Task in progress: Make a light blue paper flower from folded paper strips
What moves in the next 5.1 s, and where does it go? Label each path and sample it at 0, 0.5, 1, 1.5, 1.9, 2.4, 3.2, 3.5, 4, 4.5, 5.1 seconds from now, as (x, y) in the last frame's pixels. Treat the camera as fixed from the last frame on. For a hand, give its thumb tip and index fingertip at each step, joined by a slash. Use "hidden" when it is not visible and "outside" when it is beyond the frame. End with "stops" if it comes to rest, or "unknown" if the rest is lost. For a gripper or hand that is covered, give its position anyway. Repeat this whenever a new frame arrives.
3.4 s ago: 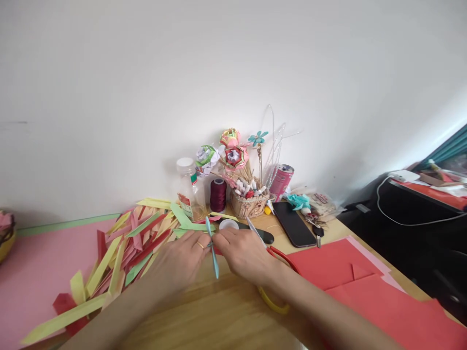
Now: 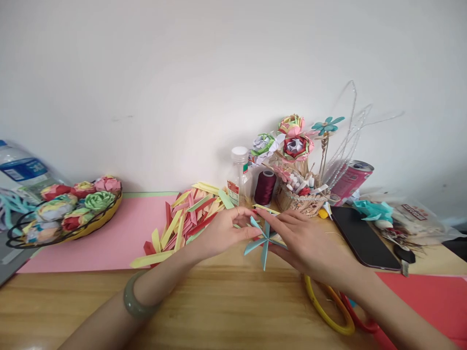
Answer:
light blue folded paper flower: (266, 239) (261, 226) (264, 225) (264, 227) (263, 229) (263, 229) (263, 231) (262, 231) (264, 234) (262, 235) (259, 236)
left hand: (261, 229)/(260, 221) (254, 225)/(254, 218) (254, 225)/(259, 225) (254, 226)/(258, 229) (255, 226)/(257, 230) (255, 228)/(257, 231) (255, 229)/(257, 232) (255, 230)/(257, 233) (260, 231)/(257, 223) (266, 235)/(263, 218) (264, 241)/(258, 226)
right hand: (268, 241)/(256, 210) (274, 231)/(264, 205) (277, 225)/(264, 209) (279, 224)/(264, 208) (279, 224)/(263, 209) (280, 224)/(264, 209) (278, 225)/(263, 210) (279, 226)/(263, 209) (272, 229)/(261, 229) (264, 239)/(258, 242) (261, 235)/(262, 230)

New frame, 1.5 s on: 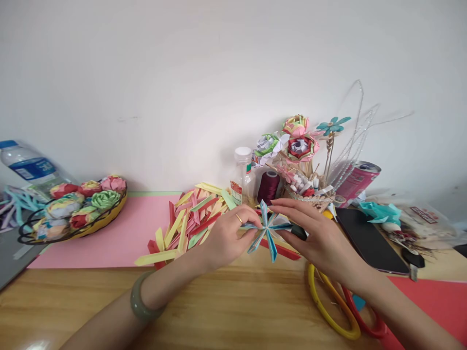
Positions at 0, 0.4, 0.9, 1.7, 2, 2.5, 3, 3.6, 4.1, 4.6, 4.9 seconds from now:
light blue folded paper flower: (267, 228) (266, 230) (266, 230) (266, 232) (266, 232) (267, 235) (266, 236) (262, 237) (266, 234) (270, 232) (272, 236)
left hand: (258, 226)/(261, 230) (258, 227)/(261, 231) (258, 229)/(261, 232) (258, 230)/(260, 233) (258, 231)/(261, 234) (264, 232)/(261, 223) (269, 236)/(267, 219) (267, 242)/(261, 227) (264, 239)/(256, 235) (268, 240)/(269, 228) (267, 240)/(271, 236)
right hand: (283, 225)/(268, 209) (283, 225)/(267, 210) (284, 225)/(268, 210) (282, 227)/(266, 211) (282, 228)/(267, 210) (276, 231)/(264, 230) (267, 240)/(262, 244) (264, 236)/(265, 231) (268, 233)/(267, 226) (278, 236)/(271, 230) (277, 239)/(273, 237)

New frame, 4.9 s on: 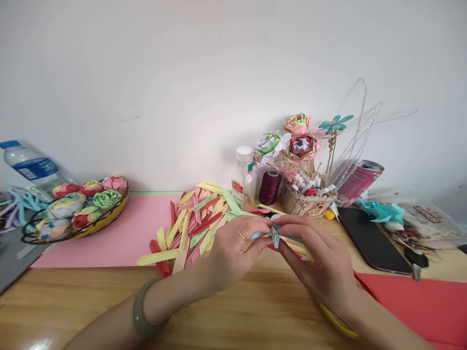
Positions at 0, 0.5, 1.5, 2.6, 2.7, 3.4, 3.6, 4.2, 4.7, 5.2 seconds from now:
light blue folded paper flower: (274, 235) (274, 236) (271, 246) (266, 251) (266, 251) (264, 248) (265, 249) (265, 224) (267, 228) (267, 228)
left hand: (269, 240)/(274, 235) (268, 239)/(272, 240) (271, 251)/(268, 241) (271, 247)/(262, 238) (271, 248)/(260, 239) (264, 239)/(259, 237) (262, 241)/(261, 236) (260, 228)/(255, 225) (263, 230)/(266, 230) (260, 224)/(263, 227)
right hand: (279, 238)/(275, 237) (280, 239)/(278, 240) (270, 245)/(277, 245) (268, 243)/(271, 243) (267, 243)/(271, 242) (270, 239)/(274, 242) (277, 241)/(275, 246) (276, 235)/(271, 222) (272, 234)/(266, 228) (276, 227)/(272, 227)

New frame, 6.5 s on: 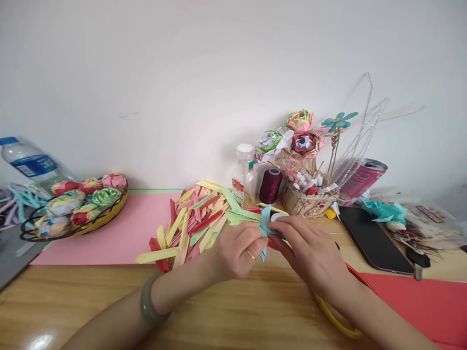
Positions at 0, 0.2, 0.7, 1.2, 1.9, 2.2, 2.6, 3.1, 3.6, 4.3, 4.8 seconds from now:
light blue folded paper flower: (266, 229) (267, 225) (268, 225) (266, 225) (265, 226) (263, 226) (265, 224) (273, 235) (272, 239) (274, 237) (280, 234)
left hand: (261, 242)/(271, 244) (264, 250)/(273, 254) (265, 254)/(269, 260) (264, 252)/(271, 255) (256, 224)/(261, 231) (254, 230)/(264, 231) (256, 230)/(259, 230) (269, 233)/(270, 224) (277, 242)/(278, 226) (270, 240)/(278, 224) (271, 243)/(282, 230)
right hand: (273, 235)/(269, 230) (274, 235)/(272, 232) (273, 233)/(273, 239) (270, 229)/(272, 242) (278, 231)/(268, 225) (278, 233)/(273, 238) (285, 217)/(281, 229) (278, 230)/(273, 233) (277, 233)/(269, 227) (278, 232)/(280, 227) (284, 234)/(286, 240)

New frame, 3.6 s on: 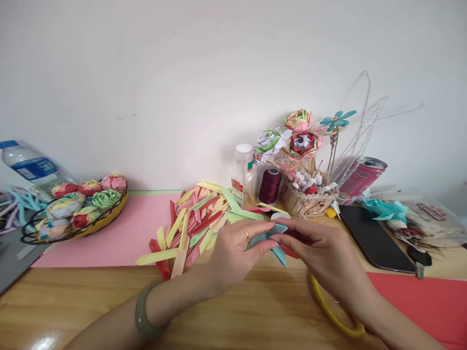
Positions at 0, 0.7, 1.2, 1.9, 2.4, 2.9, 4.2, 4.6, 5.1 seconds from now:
light blue folded paper flower: (271, 239) (273, 237) (279, 234) (273, 244) (270, 246) (270, 246) (273, 248) (273, 244) (265, 227)
left hand: (276, 242)/(277, 226) (270, 239)/(277, 223) (271, 243)/(281, 230) (277, 250)/(271, 237) (271, 233)/(265, 237) (272, 239)/(265, 236) (259, 238)/(269, 245) (269, 231)/(272, 221) (257, 225)/(265, 227)
right hand: (276, 233)/(269, 227) (277, 232)/(279, 227) (283, 234)/(285, 240) (274, 238)/(290, 248) (272, 238)/(277, 243) (273, 238)/(276, 242) (287, 244)/(281, 249) (290, 236)/(285, 247) (276, 232)/(278, 219)

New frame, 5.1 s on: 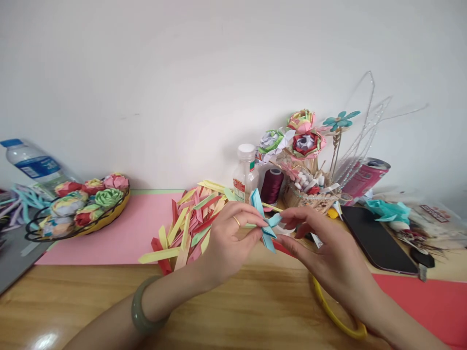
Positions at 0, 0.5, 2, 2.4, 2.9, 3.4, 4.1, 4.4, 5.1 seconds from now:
light blue folded paper flower: (267, 227) (272, 228) (276, 232) (277, 240) (278, 237) (272, 237) (272, 236) (271, 237) (276, 241)
left hand: (260, 225)/(268, 227) (263, 233)/(272, 238) (268, 227)/(254, 223) (271, 237)/(266, 229) (268, 234)/(274, 231) (273, 237)/(274, 222) (271, 238)/(269, 230) (271, 239)/(270, 234) (273, 242)/(273, 239)
right hand: (278, 232)/(281, 220) (288, 237)/(283, 235) (298, 213)/(289, 216) (290, 220)/(287, 210) (290, 223)/(294, 215) (287, 232)/(287, 236) (283, 239)/(279, 234) (283, 242)/(281, 241) (289, 240)/(289, 250)

